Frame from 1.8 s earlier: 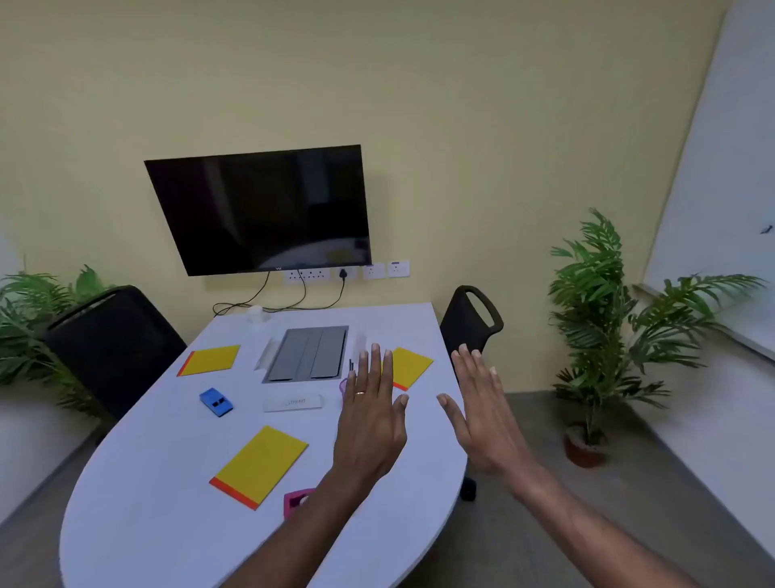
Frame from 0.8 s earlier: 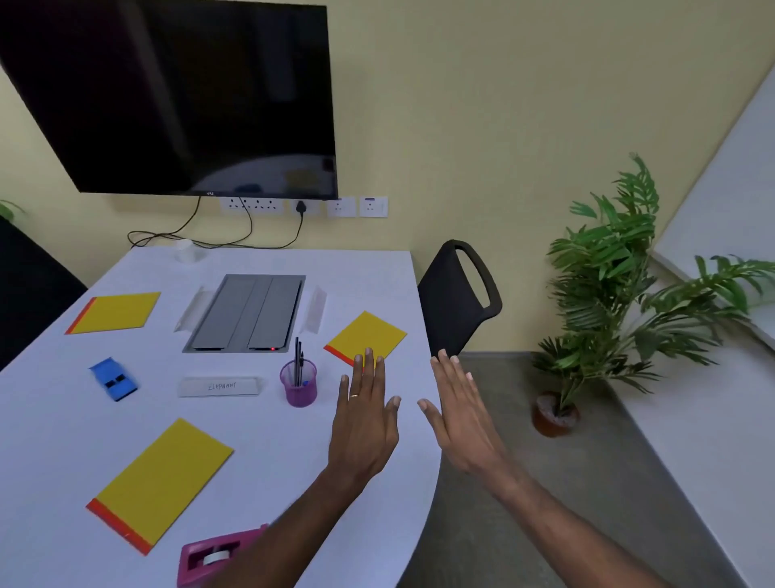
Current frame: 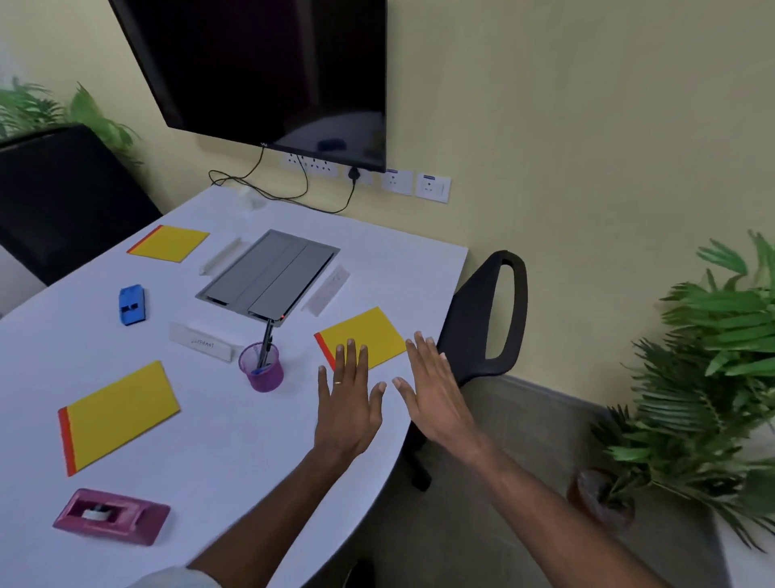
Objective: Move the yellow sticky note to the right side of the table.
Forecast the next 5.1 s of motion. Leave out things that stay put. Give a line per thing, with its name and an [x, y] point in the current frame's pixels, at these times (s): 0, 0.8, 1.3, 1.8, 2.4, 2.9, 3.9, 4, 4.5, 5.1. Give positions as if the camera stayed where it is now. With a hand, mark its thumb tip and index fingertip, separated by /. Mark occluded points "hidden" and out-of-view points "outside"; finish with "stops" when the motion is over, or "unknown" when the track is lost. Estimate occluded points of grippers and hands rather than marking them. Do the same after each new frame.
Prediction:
yellow notepad with red binding: [361, 338] [358, 339] [369, 347] [383, 296] [401, 265] [373, 244] [327, 224] [327, 224] [320, 221] [309, 218]
left hand: [379, 381]/[360, 346] [351, 349]/[323, 340] [351, 349]/[338, 348] [364, 299]/[355, 293] [353, 274]/[344, 269] [284, 293]/[270, 288] [278, 287]/[265, 282] stops
right hand: [399, 376]/[413, 339] [380, 325]/[393, 312] [391, 328]/[400, 321] [407, 280]/[406, 281] [425, 252]/[423, 250] [397, 240]/[393, 239] [336, 240]/[333, 231] [335, 240]/[330, 234] [325, 237]/[321, 231] [313, 234]/[310, 229]

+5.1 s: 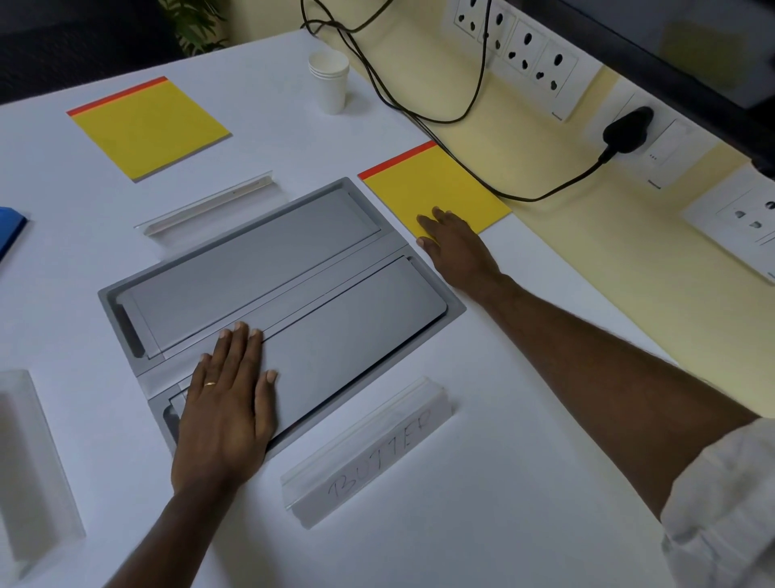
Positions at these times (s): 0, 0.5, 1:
right hand: [424, 239]/[425, 217] [427, 234]/[433, 202] [455, 332]/[460, 276]

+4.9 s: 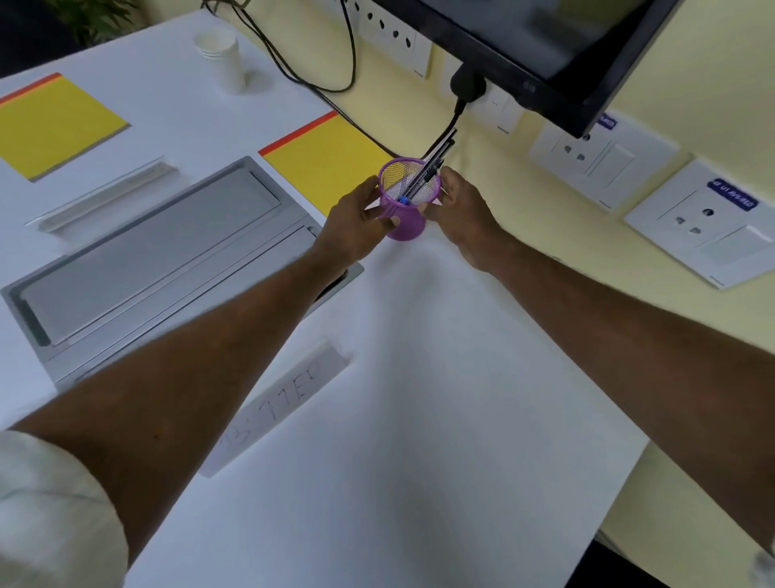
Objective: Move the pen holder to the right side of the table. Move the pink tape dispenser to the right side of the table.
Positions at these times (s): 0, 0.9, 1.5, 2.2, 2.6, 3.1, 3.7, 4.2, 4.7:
left hand: [399, 223]/[386, 182] [229, 365]/[228, 277] unknown
right hand: [415, 212]/[425, 186] [321, 364]/[353, 284] unknown

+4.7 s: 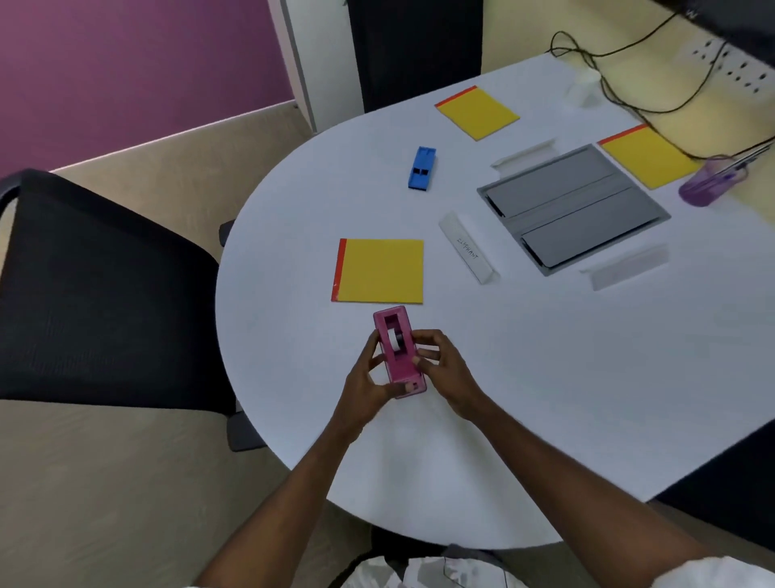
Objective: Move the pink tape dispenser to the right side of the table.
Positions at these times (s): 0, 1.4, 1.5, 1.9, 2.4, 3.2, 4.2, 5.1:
pink tape dispenser: [400, 352] [677, 359] [699, 362] [732, 356] [727, 331] [752, 249] [732, 210] [731, 208]
left hand: [419, 383]/[385, 326] [694, 383]/[667, 343] [709, 392]/[683, 355] [724, 373]/[708, 342] [721, 342]/[708, 329] [682, 239]/[666, 230] [572, 251]/[554, 232] [566, 252]/[552, 233]
right hand: [416, 357]/[415, 336] [721, 387]/[712, 354] [734, 386]/[725, 354] [764, 384]/[742, 359] [759, 353]/[732, 340] [772, 256]/[750, 257] [733, 211]/[727, 219] [743, 215]/[733, 221]

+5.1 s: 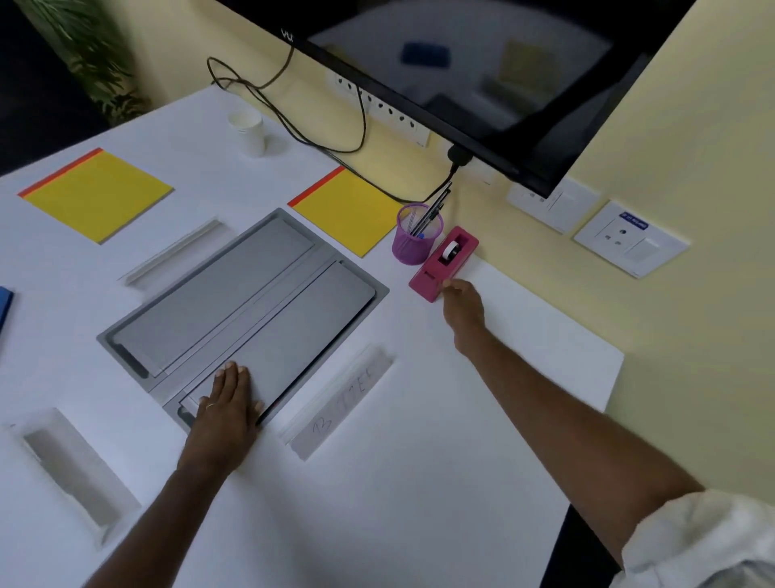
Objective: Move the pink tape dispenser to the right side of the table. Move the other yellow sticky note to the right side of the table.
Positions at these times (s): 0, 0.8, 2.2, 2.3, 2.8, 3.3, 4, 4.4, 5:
yellow notepad with red binding: outside outside outside outside outside outside outside outside [324, 466]
left hand: [258, 401]/[238, 370] outside outside outside outside outside outside outside outside/[190, 544]
right hand: [447, 283]/[444, 286] outside outside outside outside outside outside outside outside/[403, 584]

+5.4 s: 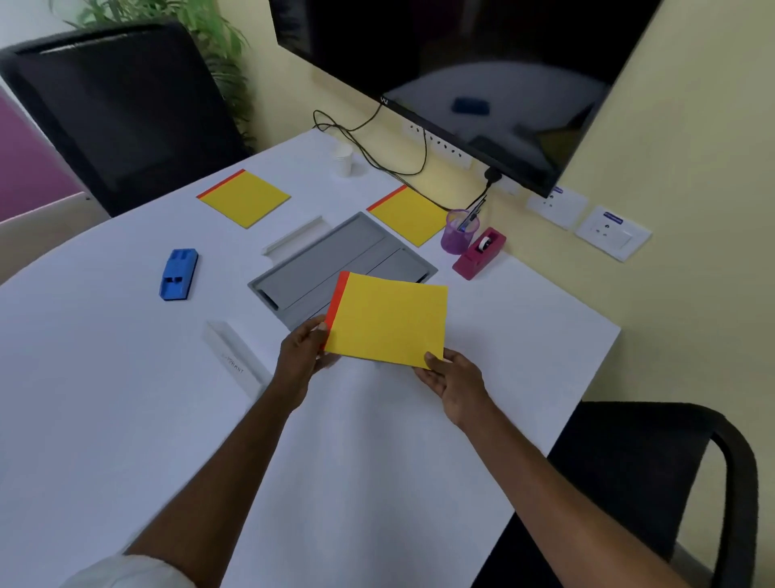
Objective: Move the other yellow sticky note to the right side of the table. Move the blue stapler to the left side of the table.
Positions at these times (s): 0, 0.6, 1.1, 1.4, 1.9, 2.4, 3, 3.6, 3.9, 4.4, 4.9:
yellow notepad with red binding: [387, 319] [398, 231] [398, 213] [394, 212] [398, 212] [407, 210] [405, 209] [398, 231] stops
left hand: [325, 325]/[331, 320] [347, 315]/[336, 301] [346, 308]/[339, 288] [346, 308]/[339, 288] [346, 307]/[339, 288] [347, 309]/[339, 289] [346, 309]/[339, 290] [355, 319]/[350, 297] [291, 394]/[279, 352] outside unknown
right hand: [426, 358]/[429, 351] [418, 259]/[420, 258] [405, 239]/[407, 238] [391, 242]/[403, 229] [384, 232]/[378, 219] [395, 228]/[389, 215] [389, 226]/[389, 214] [389, 294]/[385, 271] [352, 379]/[347, 338] outside unknown

